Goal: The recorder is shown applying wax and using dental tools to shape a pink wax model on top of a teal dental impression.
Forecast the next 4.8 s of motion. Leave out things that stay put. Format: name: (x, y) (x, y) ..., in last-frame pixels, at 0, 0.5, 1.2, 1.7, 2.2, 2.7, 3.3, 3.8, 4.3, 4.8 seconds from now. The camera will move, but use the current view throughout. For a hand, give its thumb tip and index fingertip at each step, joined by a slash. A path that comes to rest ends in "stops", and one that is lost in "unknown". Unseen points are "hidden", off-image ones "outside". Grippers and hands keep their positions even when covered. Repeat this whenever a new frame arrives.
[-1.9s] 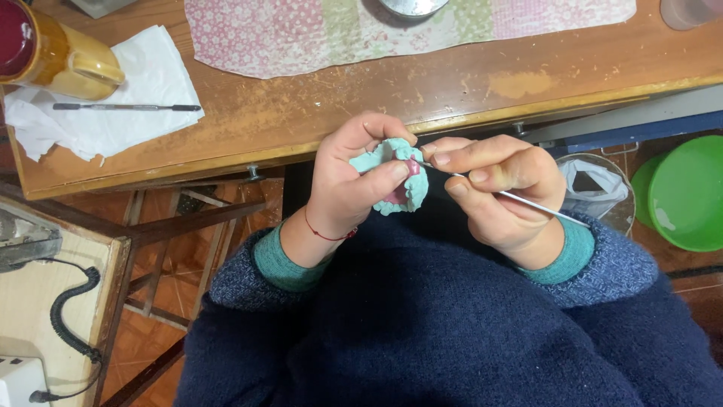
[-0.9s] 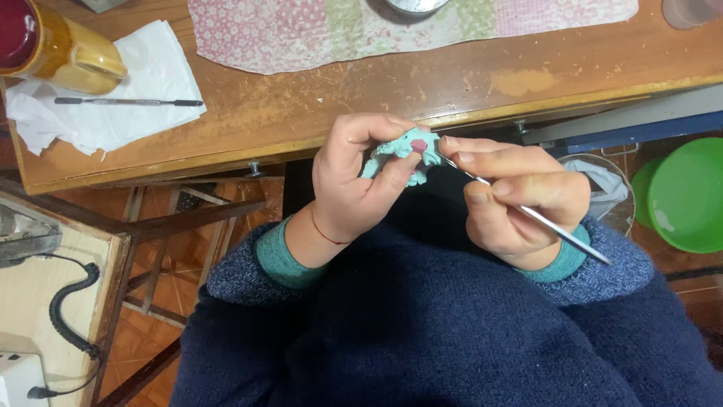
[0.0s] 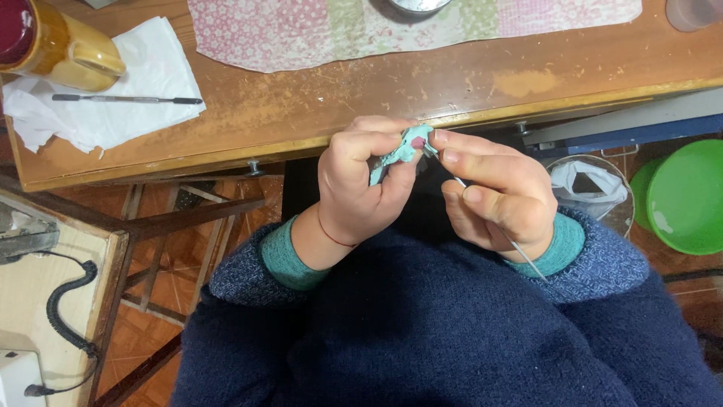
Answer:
teal dental cast: (404, 150) (403, 150) (398, 144) (405, 148) (315, 121) (195, 152) (161, 165) (146, 177) (272, 132) (359, 127)
pink wax plate: (417, 144) (414, 143) (409, 136) (416, 140) (324, 128) (213, 160) (180, 171) (165, 186) (283, 142) (364, 131)
flat-handled metal scalpel: (488, 215) (482, 208) (471, 204) (516, 188) (613, 130) (419, 177) (418, 207) (314, 220) (442, 173) (673, 173)
left hand: (421, 146)/(390, 136) (413, 145)/(388, 138) (407, 138)/(384, 134) (414, 143)/(389, 133) (317, 116)/(280, 107) (182, 146)/(139, 142) (146, 157)/(102, 153) (130, 176)/(59, 164) (276, 131)/(212, 88) (365, 125)/(352, 85)
right hand: (441, 185)/(475, 191) (431, 176)/(473, 187) (423, 160)/(459, 177) (458, 169)/(494, 166) (551, 114)/(564, 101) (387, 155)/(420, 126) (372, 215)/(383, 188) (295, 234)/(296, 185) (414, 175)/(444, 138) (655, 152)/(698, 139)

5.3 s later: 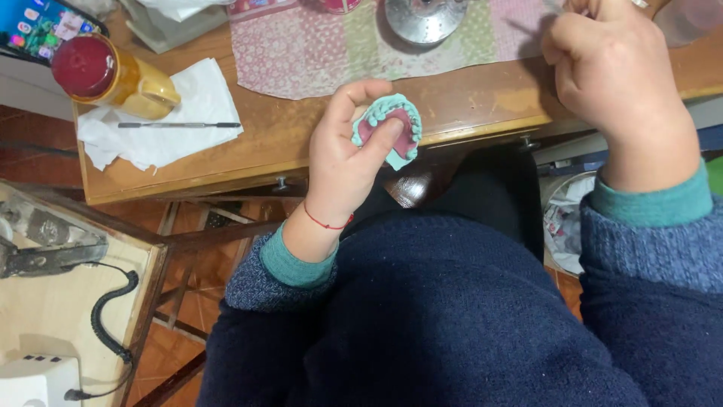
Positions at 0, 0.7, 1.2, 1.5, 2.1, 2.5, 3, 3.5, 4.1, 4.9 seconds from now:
teal dental cast: (387, 129) (385, 108) (377, 105) (373, 101) (380, 108) (382, 113) stops
pink wax plate: (390, 130) (389, 109) (378, 104) (373, 99) (381, 106) (382, 111) stops
flat-handled metal scalpel: (571, 11) (553, 45) stops
thin double-ended metal wax carver: hidden hidden hidden hidden (551, 26) (534, 33) (533, 42) stops
left hand: (396, 123)/(388, 90) (386, 102)/(385, 69) (370, 105)/(365, 61) (361, 114)/(352, 74) (391, 144)/(372, 115) (393, 151)/(379, 121) stops
right hand: (568, 49)/(563, 61) (600, 14)/(605, 12) unknown

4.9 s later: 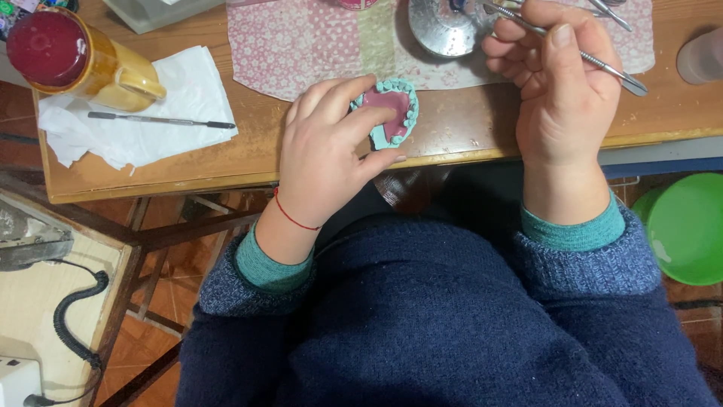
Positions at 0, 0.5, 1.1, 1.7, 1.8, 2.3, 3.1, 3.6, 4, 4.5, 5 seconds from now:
teal dental cast: (386, 112) (387, 111) (389, 111) (389, 112) (389, 111) (388, 113) (402, 114) stops
pink wax plate: (389, 110) (389, 109) (391, 108) (390, 110) (390, 109) (390, 111) (403, 113) (410, 121) stops
thin double-ended metal wax carver: (563, 44) (562, 45) (474, 184) (468, 186) (468, 186) (522, 161) (535, 61) (536, 66) (515, 147) (494, 182) (495, 185)
left hand: (399, 156)/(388, 118) (396, 155)/(387, 117) (402, 155)/(390, 114) (401, 153)/(389, 114) (401, 152)/(388, 114) (398, 153)/(388, 117) (392, 156)/(392, 128) (405, 159)/(400, 127) stops
right hand: (566, 36)/(535, 26) (565, 39)/(532, 22) (449, 172)/(447, 165) (445, 174)/(441, 166) (445, 174)/(442, 165) (489, 149)/(489, 141) (527, 48)/(510, 22) (528, 51)/(511, 24) (494, 129)/(486, 119) (467, 165)/(464, 159) (470, 168)/(464, 162)

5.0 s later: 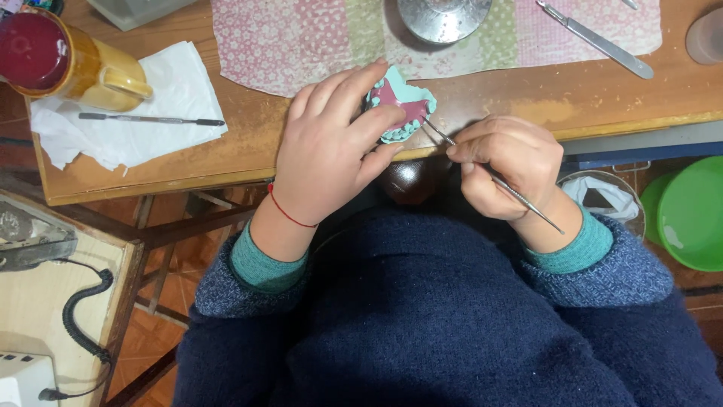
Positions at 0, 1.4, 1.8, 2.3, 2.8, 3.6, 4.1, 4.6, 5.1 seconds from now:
teal dental cast: (400, 105) (398, 106) (395, 102) (412, 103) (411, 87) (394, 99) (399, 100) (398, 103) (386, 101)
pink wax plate: (404, 109) (398, 110) (393, 106) (408, 108) (408, 84) (397, 97) (400, 100) (399, 103) (395, 106)
left hand: (400, 143)/(395, 117) (392, 147)/(387, 85) (398, 140)/(372, 46) (391, 149)/(393, 59) (397, 106)/(366, 30) (397, 93)/(373, 50) (403, 105)/(384, 53) (403, 110)/(385, 54) (393, 99)/(356, 45)

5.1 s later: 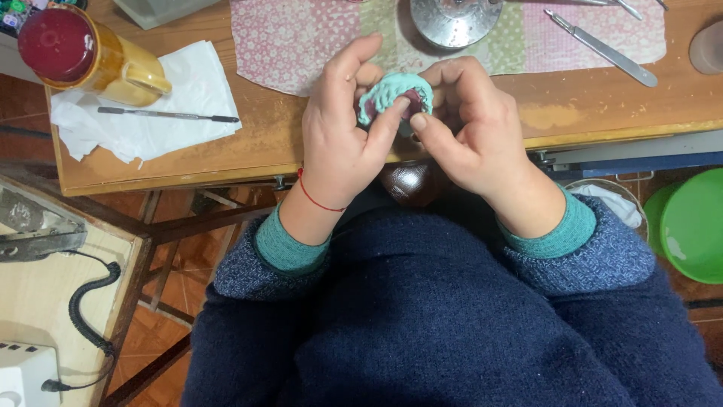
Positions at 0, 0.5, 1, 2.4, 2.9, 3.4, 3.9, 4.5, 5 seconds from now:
teal dental cast: (395, 102) (397, 112) (395, 114) (403, 117) (404, 118) (406, 118) (413, 110) (437, 108) (463, 112)
pink wax plate: (404, 106) (398, 111) (396, 112) (407, 122) (408, 123) (411, 121) (415, 110) (434, 112) (461, 113)
left hand: (403, 100)/(369, 46) (407, 100)/(376, 53) (404, 104)/(374, 55) (401, 107)/(388, 73) (406, 109)/(392, 73) (409, 108)/(392, 73) (429, 131)/(396, 55) (432, 141)/(431, 66) (452, 144)/(471, 60)
right hand: (416, 115)/(426, 84) (413, 121)/(430, 101) (413, 124)/(427, 102) (431, 111)/(416, 75) (433, 105)/(413, 82) (436, 99)/(414, 78) (447, 83)/(422, 77) (502, 67)/(448, 70) (537, 42)/(438, 58)

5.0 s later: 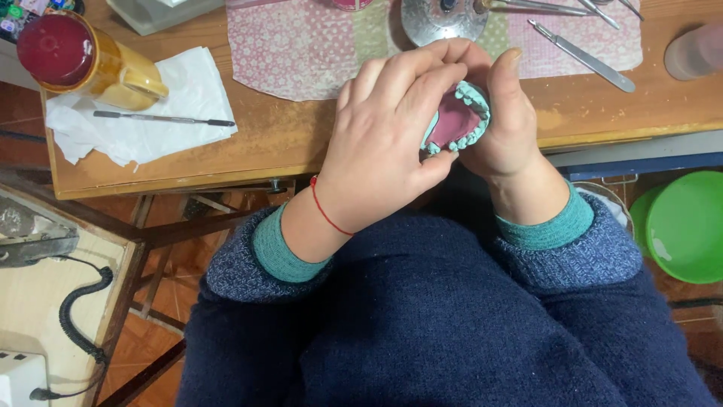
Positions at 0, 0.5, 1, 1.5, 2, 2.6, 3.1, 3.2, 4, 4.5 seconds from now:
teal dental cast: (454, 118) (453, 118) (454, 119) (454, 122) (456, 120) (497, 78) (510, 67) (510, 66) (493, 66) hidden
pink wax plate: (452, 119) (451, 121) (451, 122) (451, 124) (450, 125) (333, 85) (308, 63) (318, 59) (334, 10) (334, 10)
left hand: (443, 148)/(460, 68) (446, 147)/(460, 72) (442, 145)/(453, 81) (438, 145)/(454, 78) (440, 145)/(454, 78) (359, 120)/(330, 52) (334, 99)/(293, 68) (340, 93)/(295, 68) (354, 269)/(351, 249) (273, 274)/(288, 272)
right hand: (522, 52)/(430, 66) (517, 52)/(429, 65) (515, 53)/(430, 66) (513, 55)/(429, 69) (515, 55)/(429, 67) (538, 69)/(502, 33) (536, 67)/(538, 40) (533, 62)/(540, 32) (386, 242)/(375, 228) (456, 169)/(475, 163)

